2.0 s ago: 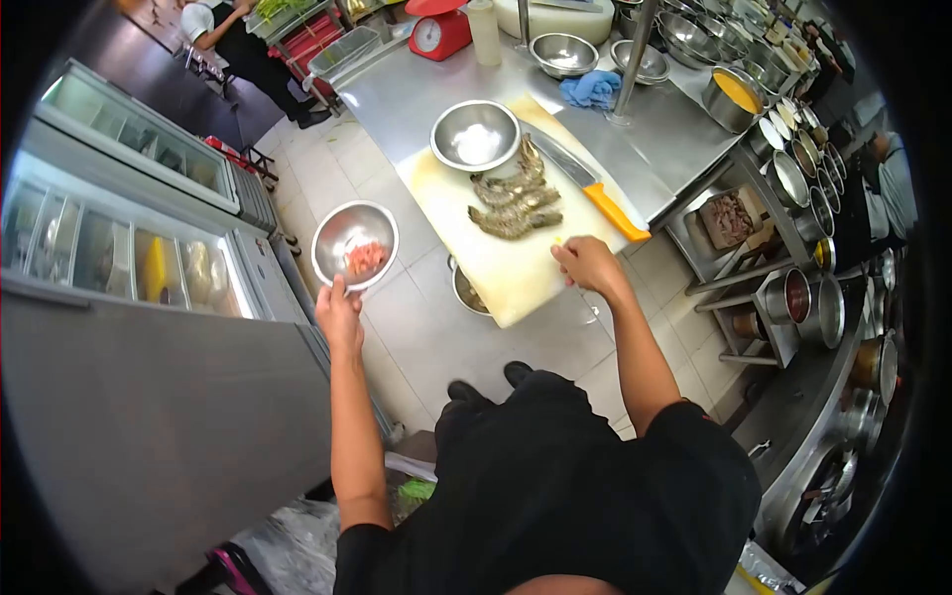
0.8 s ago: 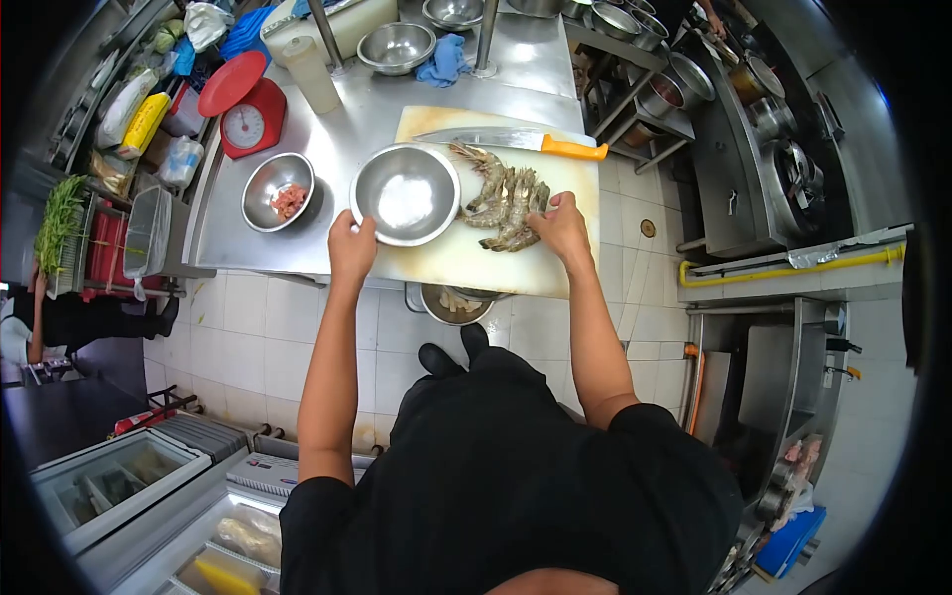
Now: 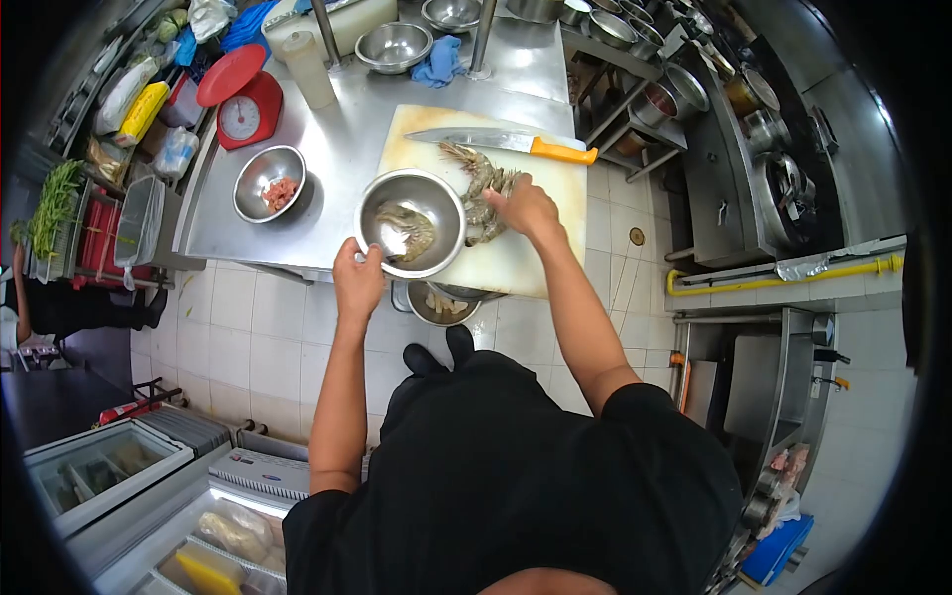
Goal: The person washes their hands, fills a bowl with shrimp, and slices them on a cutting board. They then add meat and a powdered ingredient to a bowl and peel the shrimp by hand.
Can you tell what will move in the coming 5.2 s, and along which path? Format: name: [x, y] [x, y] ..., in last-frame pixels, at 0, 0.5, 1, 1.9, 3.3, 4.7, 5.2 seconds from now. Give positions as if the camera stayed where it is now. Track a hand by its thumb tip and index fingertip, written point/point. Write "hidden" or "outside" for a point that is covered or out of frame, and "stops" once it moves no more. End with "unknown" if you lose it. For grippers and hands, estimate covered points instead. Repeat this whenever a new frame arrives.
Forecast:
wide-rimmed steel mixing bowl: [409, 225] [382, 241] [426, 218] [392, 223] [354, 246] [154, 322] [112, 259]
raw grey shrimp: [409, 231] [385, 250] hidden hidden hidden hidden hidden
left hand: [376, 246]/[375, 253] [349, 267]/[351, 275] [390, 244]/[390, 251] [364, 256]/[367, 259] [323, 283]/[327, 280] [153, 345]/[157, 344] [111, 282]/[112, 279]
right hand: [485, 195]/[524, 182] [493, 207]/[515, 189] [470, 158]/[493, 146] [473, 161]/[478, 151] [553, 242]/[559, 241] [127, 304]/[134, 291] [92, 201]/[99, 208]

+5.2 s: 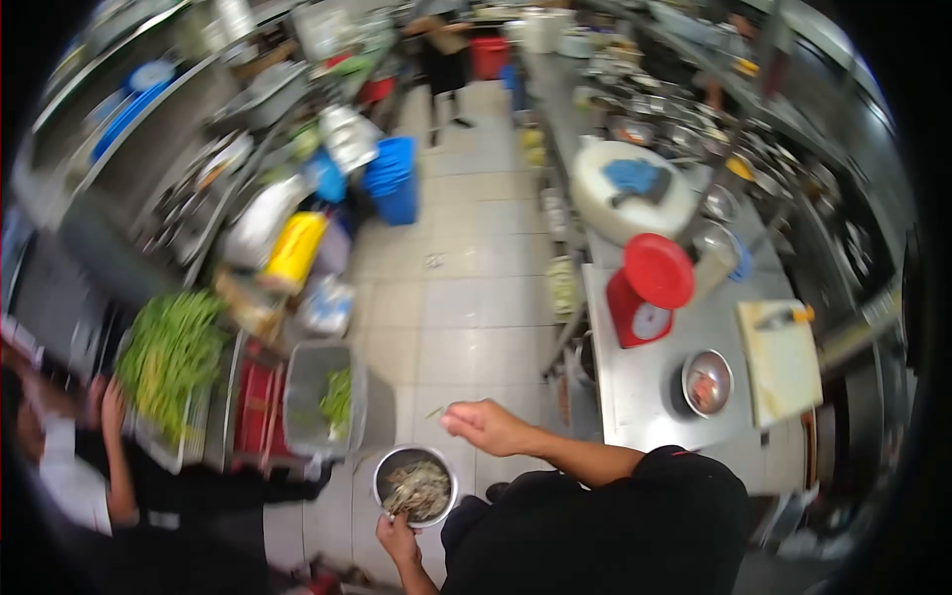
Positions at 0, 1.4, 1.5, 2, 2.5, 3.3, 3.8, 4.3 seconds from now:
wide-rimmed steel mixing bowl: [415, 486] [309, 283] [308, 286] [302, 303] [301, 302] [413, 320] [594, 441] [669, 487]
steel pot of beige powder with spoon: hidden [176, 175] [176, 175] [175, 199] [167, 150] [508, 253] [713, 502] [741, 521]
left hand: [404, 513]/[403, 510] [301, 299]/[303, 298] [300, 302]/[302, 301] [300, 314]/[300, 313] [296, 319]/[297, 318] [380, 321]/[384, 319] [562, 439]/[570, 431] [652, 493]/[654, 493]
right hand: [445, 423]/[460, 432] [236, 139]/[240, 137] [215, 144]/[217, 142] [182, 191]/[184, 189] [182, 141]/[186, 141] [550, 266]/[559, 263] [740, 518]/[747, 518] [756, 542]/[760, 545]

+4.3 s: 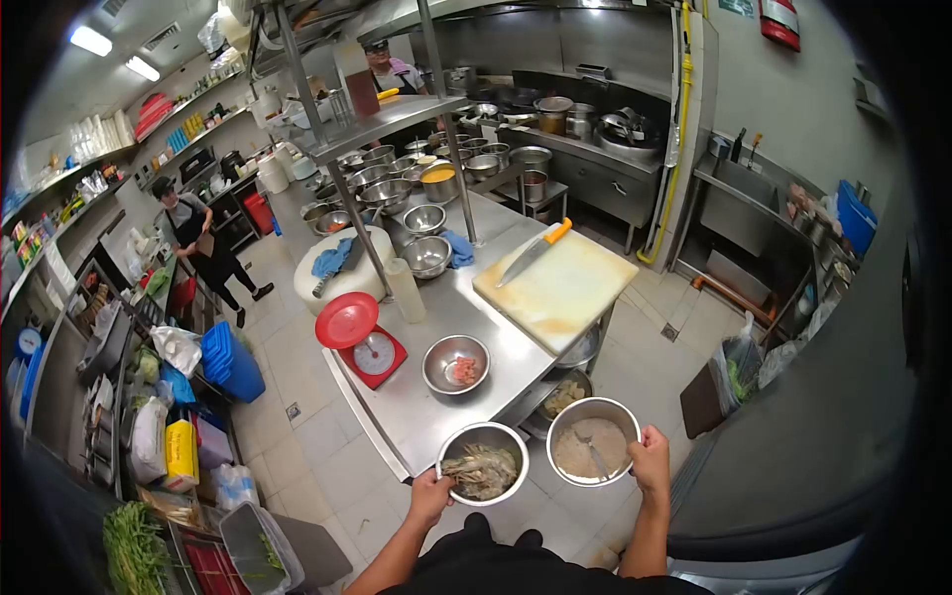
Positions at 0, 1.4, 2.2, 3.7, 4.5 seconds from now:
wide-rimmed steel mixing bowl: [482, 464] [429, 388] stops
steel pot of beige powder with spoon: [593, 442] [496, 354] stops
raw grey shrimp: hidden hidden hidden [482, 507] [478, 478]
left hand: [454, 479]/[459, 478] [417, 400]/[413, 398] [432, 384]/[420, 382] [481, 503]/[468, 496] [483, 485]/[473, 471]
right hand: [633, 446]/[639, 445] [517, 335]/[515, 329] [503, 357]/[504, 357] [478, 493]/[479, 493] [482, 475]/[472, 471]

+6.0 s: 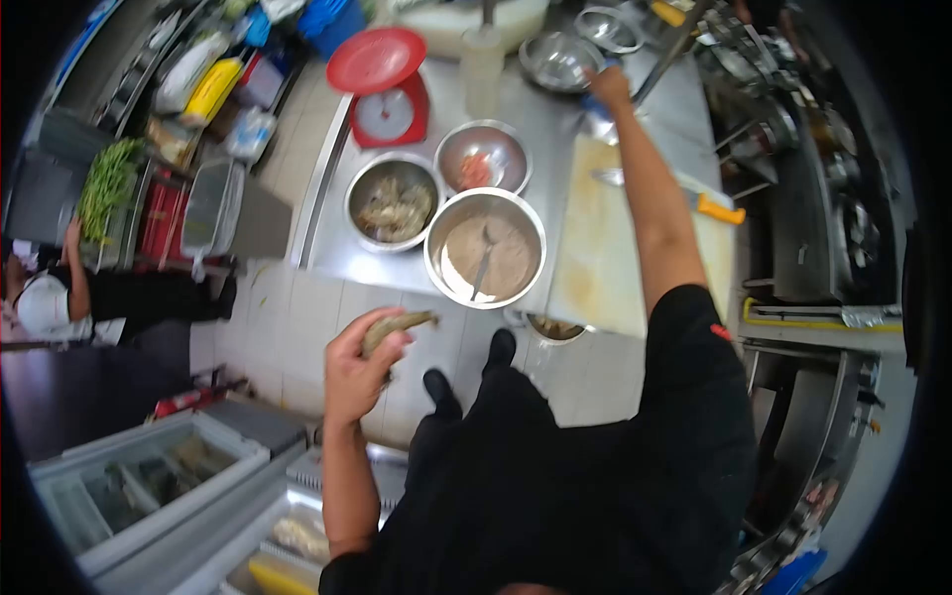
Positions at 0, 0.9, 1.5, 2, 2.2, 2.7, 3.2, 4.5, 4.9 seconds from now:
small steel bowl: [561, 61] [557, 56] [826, 265] [653, 300] stops
raw grey shrimp: [393, 326] [472, 292] [576, 246] [627, 283] [641, 294] stops
raw grey shrimp: hidden hidden hidden hidden hidden hidden [370, 173] [615, 353] [623, 327]
left hand: [403, 335]/[400, 311] [499, 297]/[494, 272] [618, 263]/[610, 250] [674, 294]/[681, 265] [501, 191]/[499, 166] [400, 224]/[408, 208] [355, 172]/[367, 175] [615, 379]/[621, 364] [622, 356]/[629, 334]
right hand: [584, 67]/[602, 78] [594, 60]/[591, 61] [831, 263]/[834, 266] [684, 319]/[684, 321] [689, 308]/[690, 317] [508, 261]/[511, 254] [503, 257]/[507, 255] [620, 385]/[625, 374] [638, 352]/[642, 341]

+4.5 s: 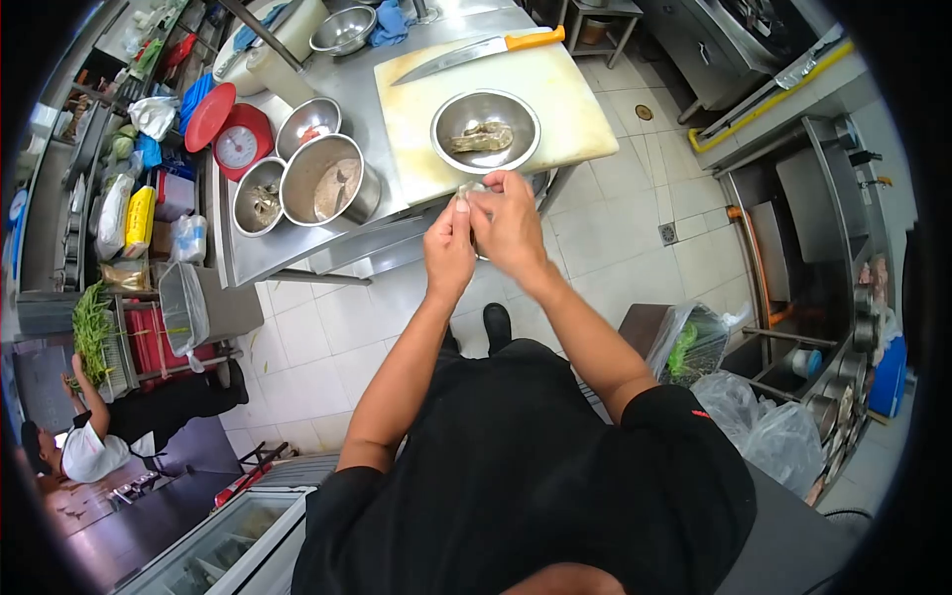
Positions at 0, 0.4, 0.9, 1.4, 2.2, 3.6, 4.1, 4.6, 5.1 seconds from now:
raw grey shrimp: [469, 192] [456, 166] [455, 156] [462, 146] [459, 123] [483, 116] stops
raw grey shrimp: hidden hidden hidden hidden hidden hidden [276, 191] [266, 189] [284, 138]
left hand: [462, 205]/[472, 195] [446, 179]/[454, 163] [450, 167]/[449, 150] [456, 148]/[468, 138] [434, 120]/[460, 116] [270, 214]/[260, 209] [282, 206]/[257, 196] [270, 196]/[248, 195] [280, 133]/[292, 129]
right hand: [472, 208]/[473, 197] [458, 166]/[459, 157] [464, 155]/[466, 135] [476, 146]/[474, 123] [448, 116]/[453, 98] [350, 190]/[352, 179] [342, 182]/[345, 183] [320, 176]/[326, 172] [354, 145]/[357, 143]

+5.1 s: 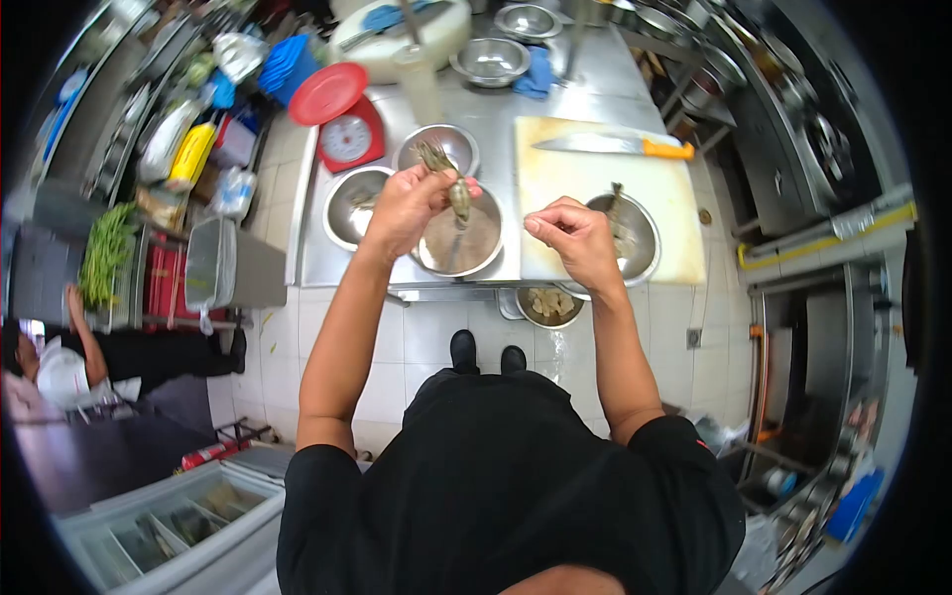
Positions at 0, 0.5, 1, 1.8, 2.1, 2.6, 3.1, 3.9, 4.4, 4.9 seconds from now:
raw grey shrimp: [449, 178] [627, 207] [643, 215] [634, 226] [630, 214] [627, 221] [622, 219] [609, 238] stops
left hand: [451, 172]/[459, 172] [630, 220]/[622, 221] [648, 209]/[643, 211] [637, 219]/[642, 223] [636, 222]/[641, 224] [630, 218]/[635, 218] [628, 217]/[629, 221] [486, 188]/[484, 175] [369, 219]/[382, 195] [368, 209]/[362, 190]
right hand: [529, 226]/[529, 223] [642, 240]/[641, 236] [654, 256]/[659, 244] [648, 272]/[648, 250] [642, 260]/[645, 239] [645, 271]/[644, 249] [634, 264]/[636, 240] [623, 217]/[632, 203] [472, 256]/[473, 240] [466, 237]/[467, 232]

